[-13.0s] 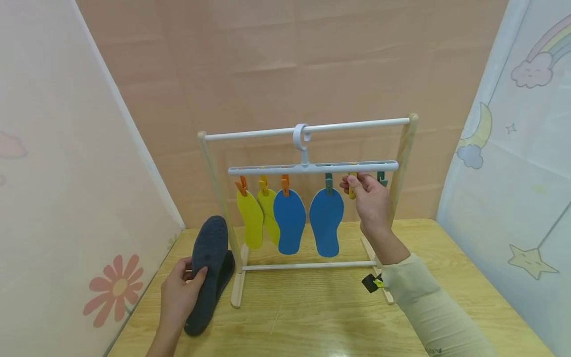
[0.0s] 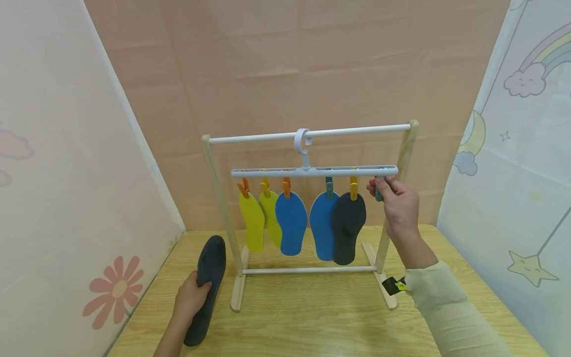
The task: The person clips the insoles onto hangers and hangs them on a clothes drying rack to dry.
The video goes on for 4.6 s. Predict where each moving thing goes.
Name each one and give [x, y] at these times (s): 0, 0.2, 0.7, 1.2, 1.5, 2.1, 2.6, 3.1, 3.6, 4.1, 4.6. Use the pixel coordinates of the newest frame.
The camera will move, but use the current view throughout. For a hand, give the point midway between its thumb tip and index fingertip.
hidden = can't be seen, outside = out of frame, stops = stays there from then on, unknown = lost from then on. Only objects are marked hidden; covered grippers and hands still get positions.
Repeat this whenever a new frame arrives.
black insole: [207, 288] [209, 286] [212, 283] [212, 283] [215, 280] [227, 278] [234, 276] [241, 275] [251, 274] [258, 275] [267, 276]
left hand: [207, 282] [208, 281] [212, 278] [213, 278] [215, 278] [227, 273] [235, 272] [243, 272] [255, 271] [263, 271] [273, 273]

